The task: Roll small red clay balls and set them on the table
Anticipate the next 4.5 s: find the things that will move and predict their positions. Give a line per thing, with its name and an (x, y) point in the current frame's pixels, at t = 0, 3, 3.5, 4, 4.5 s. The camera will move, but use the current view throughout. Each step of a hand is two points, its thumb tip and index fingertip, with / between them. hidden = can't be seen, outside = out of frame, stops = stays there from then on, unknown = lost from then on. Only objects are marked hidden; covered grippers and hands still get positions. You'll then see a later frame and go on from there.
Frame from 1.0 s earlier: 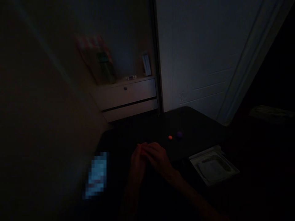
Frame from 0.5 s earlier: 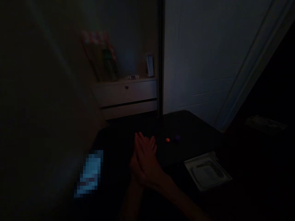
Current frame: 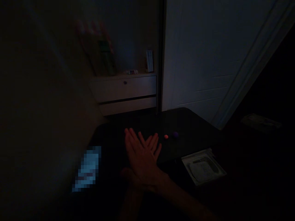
right hand: (121, 162)/(128, 131) (117, 161)/(118, 134) (118, 168)/(113, 146) (116, 165)/(112, 140) (133, 153)/(130, 145)

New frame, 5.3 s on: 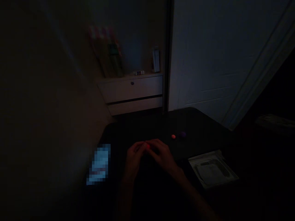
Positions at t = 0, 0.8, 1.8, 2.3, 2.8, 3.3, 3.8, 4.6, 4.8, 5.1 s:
red clay lump: (147, 146) (149, 148) (151, 150) (147, 147) (152, 148) (154, 147) (156, 147) (152, 146) (151, 144) (154, 143)
left hand: (147, 144)/(146, 143) (148, 146)/(148, 145) (149, 149)/(148, 149) (144, 143)/(145, 143) (149, 146)/(147, 144) (151, 147)/(149, 145) (152, 149)/(150, 146) (152, 148)/(151, 148) (152, 149)/(152, 148) (150, 148)/(150, 150)
right hand: (147, 149)/(145, 144) (148, 150)/(146, 146) (150, 153)/(148, 150) (148, 150)/(145, 143) (149, 149)/(148, 146) (151, 148)/(150, 147) (152, 147)/(151, 147) (153, 143)/(149, 142) (153, 143)/(149, 142) (156, 140)/(152, 139)

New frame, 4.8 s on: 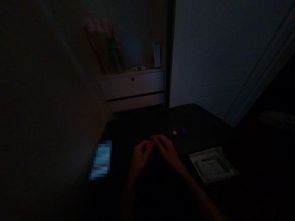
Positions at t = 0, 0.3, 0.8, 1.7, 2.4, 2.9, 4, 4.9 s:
red clay lump: (153, 141) (155, 139) (154, 140) (153, 141) (155, 138) (160, 136) (155, 137) (149, 143)
small red clay ball: (149, 145) (148, 144) (146, 143) hidden (146, 144) hidden (145, 134) (145, 134)
left hand: (153, 145)/(153, 145) (151, 144)/(151, 147) (145, 139)/(147, 140) (149, 140)/(151, 141) (148, 141)/(149, 140) (145, 133)/(149, 133) (144, 142)/(144, 135) (150, 144)/(150, 142)
right hand: (154, 139)/(150, 139) (157, 136)/(153, 135) (156, 137)/(153, 135) (156, 137)/(152, 136) (157, 136)/(155, 134) (156, 135)/(156, 132) (155, 136)/(152, 134) (151, 142)/(147, 140)

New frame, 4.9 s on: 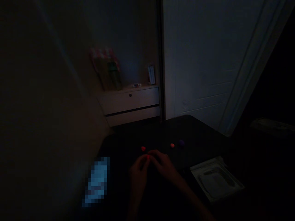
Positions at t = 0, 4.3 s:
right hand: (150, 156)/(146, 154) (264, 179)/(266, 183)

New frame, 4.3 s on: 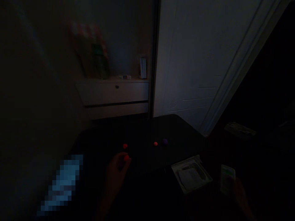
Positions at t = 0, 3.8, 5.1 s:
red clay lump: (126, 158) (120, 154) (124, 154)
left hand: (131, 158)/(127, 155) (119, 150)/(124, 153) (124, 155)/(125, 152)

